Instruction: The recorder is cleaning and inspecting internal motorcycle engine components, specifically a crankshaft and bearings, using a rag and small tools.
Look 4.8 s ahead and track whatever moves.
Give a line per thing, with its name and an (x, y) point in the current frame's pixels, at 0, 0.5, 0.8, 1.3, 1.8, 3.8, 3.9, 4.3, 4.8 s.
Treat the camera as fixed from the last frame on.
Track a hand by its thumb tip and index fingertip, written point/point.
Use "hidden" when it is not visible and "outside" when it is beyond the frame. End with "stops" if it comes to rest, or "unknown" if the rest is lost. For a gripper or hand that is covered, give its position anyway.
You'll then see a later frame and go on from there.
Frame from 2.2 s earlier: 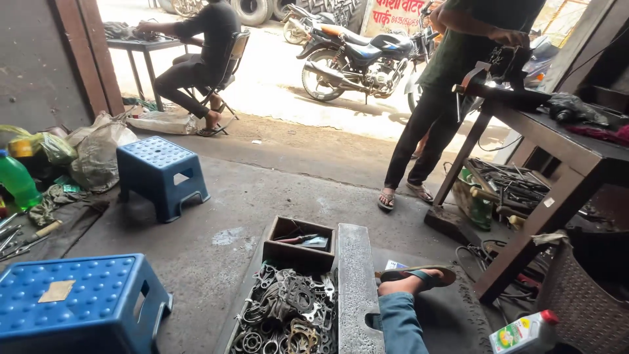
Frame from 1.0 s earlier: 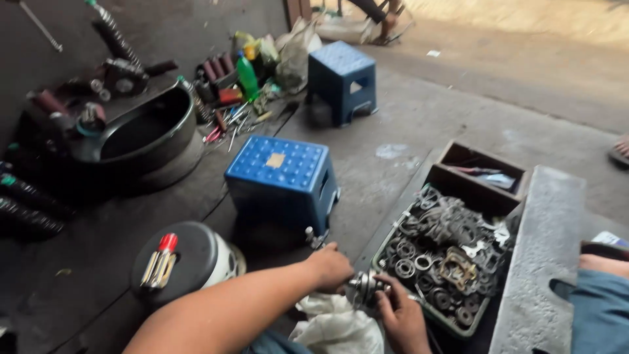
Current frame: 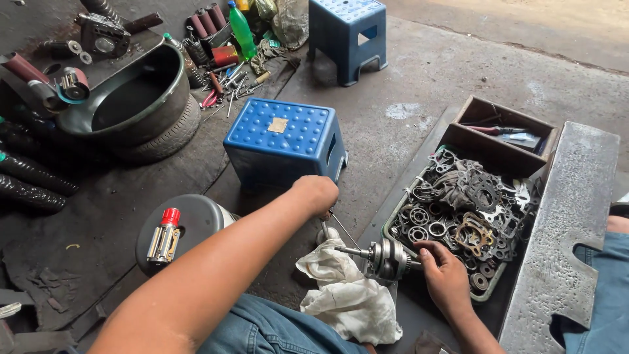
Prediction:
metal honing tool with red cap: (164, 237) (164, 237) (164, 237) (164, 237) (164, 237) (152, 224) (150, 213) (333, 244) (395, 306)
left hand: (323, 219)/(324, 206) (318, 223)/(318, 209) (319, 227)/(317, 208) (320, 226)/(319, 209) (320, 228)/(317, 211) (177, 233)/(159, 230) (179, 222)/(166, 219) (338, 269)/(344, 244) (367, 312)/(375, 287)
right hand: (423, 251)/(417, 246) (422, 254)/(416, 248) (423, 253)/(416, 249) (425, 259)/(421, 255) (429, 263)/(423, 258) (450, 231)/(446, 225) (443, 231)/(439, 223) (443, 255)/(397, 234) (395, 322)/(389, 300)

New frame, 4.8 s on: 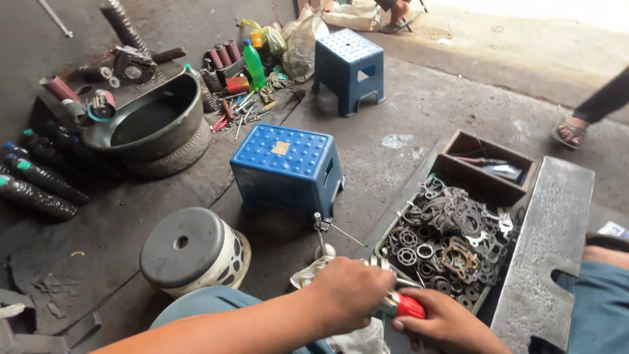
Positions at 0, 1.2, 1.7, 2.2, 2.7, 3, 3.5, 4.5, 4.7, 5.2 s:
metal honing tool with red cap: (393, 305) (357, 310) (360, 290) (366, 294) (356, 314) (359, 313) (361, 304) (389, 291) (394, 274) (384, 261)
left hand: (367, 312)/(375, 289) (339, 325)/(337, 312) (370, 257)/(359, 305) (370, 312)/(356, 302) (339, 321)/(338, 311) (345, 329)/(338, 318) (351, 296)/(347, 290) (380, 295)/(377, 287) (383, 290)/(379, 276) (375, 264)/(371, 252)
right hand: (393, 326)/(388, 309) (365, 326)/(365, 300) (391, 288)/(386, 259) (387, 299)/(376, 285) (363, 330)/(365, 315) (364, 327)/(366, 315) (358, 318)/(365, 312) (395, 302)/(397, 291) (404, 280)/(409, 274) (395, 280)/(403, 281)

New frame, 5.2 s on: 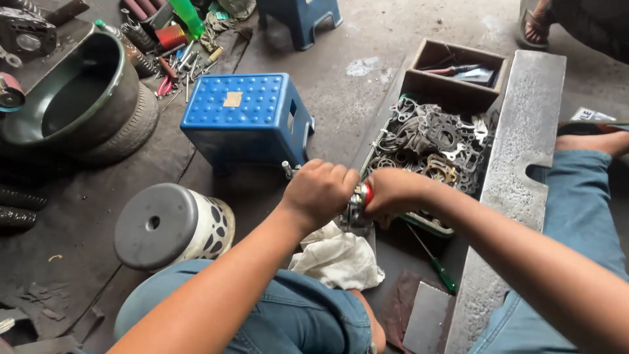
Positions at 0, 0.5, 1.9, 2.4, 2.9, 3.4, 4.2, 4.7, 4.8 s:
metal honing tool with red cap: (356, 197) (363, 202) (365, 213) (366, 207) (354, 202) (349, 210) (356, 219) (385, 290) (389, 294)
left hand: (347, 201)/(341, 190) (362, 212)/(349, 204) (359, 212)/(358, 199) (362, 214)/(356, 204) (358, 222)/(350, 219) (352, 228)/(344, 220) (366, 235)/(357, 234) (383, 267)/(376, 265) (390, 277)/(381, 273)
right hand: (369, 212)/(378, 212) (374, 204)/(379, 197) (364, 235)/(379, 230) (375, 214)/(385, 207) (371, 195)/(378, 197) (366, 205)/(371, 204) (367, 199)/(370, 198) (379, 298)/(387, 297) (379, 299)/(386, 297)

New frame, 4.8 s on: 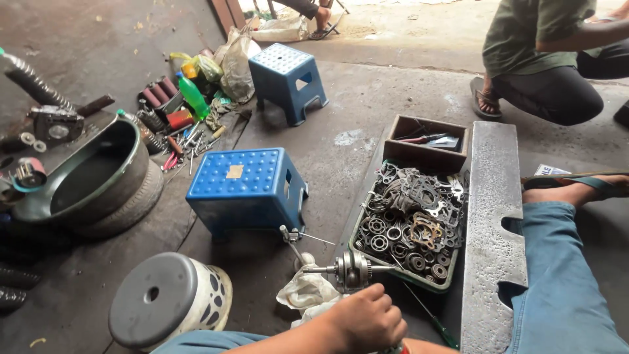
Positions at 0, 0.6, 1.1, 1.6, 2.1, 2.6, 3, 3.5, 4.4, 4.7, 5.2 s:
metal honing tool with red cap: (392, 349) (360, 304) (361, 310) (355, 297) (356, 293) (170, 249) (137, 292) (140, 289) (147, 296) stops
left hand: (391, 328)/(382, 324) (371, 325)/(362, 324) (359, 292)/(354, 292) (346, 300)/(341, 295) (340, 288)/(338, 287) (184, 268)/(162, 255) (150, 299)/(129, 300) (146, 293)/(128, 292) (293, 265)/(287, 252) (301, 287)/(302, 270) (303, 292)/(307, 270)
right hand: outside (378, 292)/(380, 290) (360, 329)/(365, 326) (364, 306)/(367, 298) (361, 316)/(362, 303) (387, 269)/(382, 266) (397, 271)/(393, 268) (403, 271)/(398, 272) (394, 275)/(389, 266) (396, 272)/(391, 269) (400, 272)/(389, 295)

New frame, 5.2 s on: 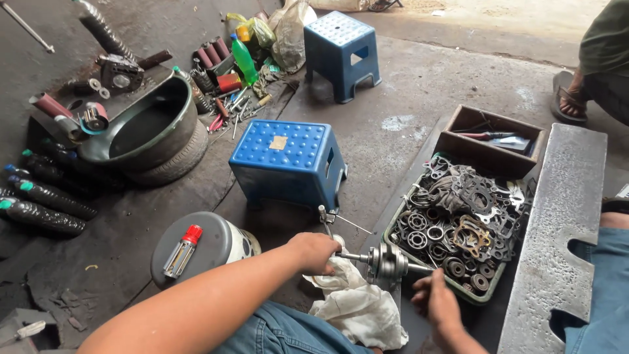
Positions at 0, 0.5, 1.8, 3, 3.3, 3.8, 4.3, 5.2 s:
left hand: (332, 274)/(337, 253) (332, 278)/(337, 252) (354, 260)/(365, 247) (341, 248)/(357, 252) stops
right hand: (434, 271)/(417, 292) (378, 300)/(383, 285) (390, 274)/(383, 271) (389, 266)/(387, 260) (393, 259)/(390, 254) (391, 266)/(388, 255) (392, 274)/(388, 267) (391, 271)/(388, 265)

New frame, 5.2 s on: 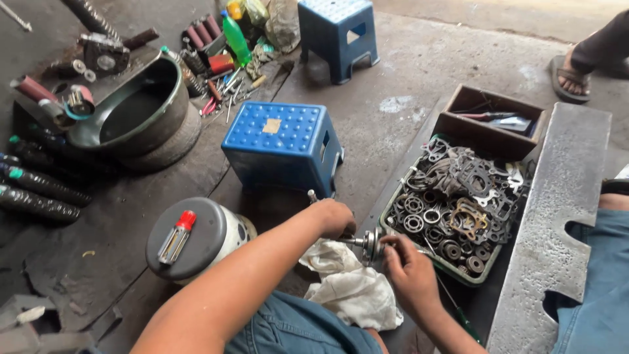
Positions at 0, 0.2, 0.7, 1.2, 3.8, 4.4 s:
left hand: (337, 234)/(350, 235) (339, 234)/(352, 235) (340, 235)/(352, 237) (341, 234)/(352, 236) (371, 247)/(388, 245) (364, 244)/(389, 239)

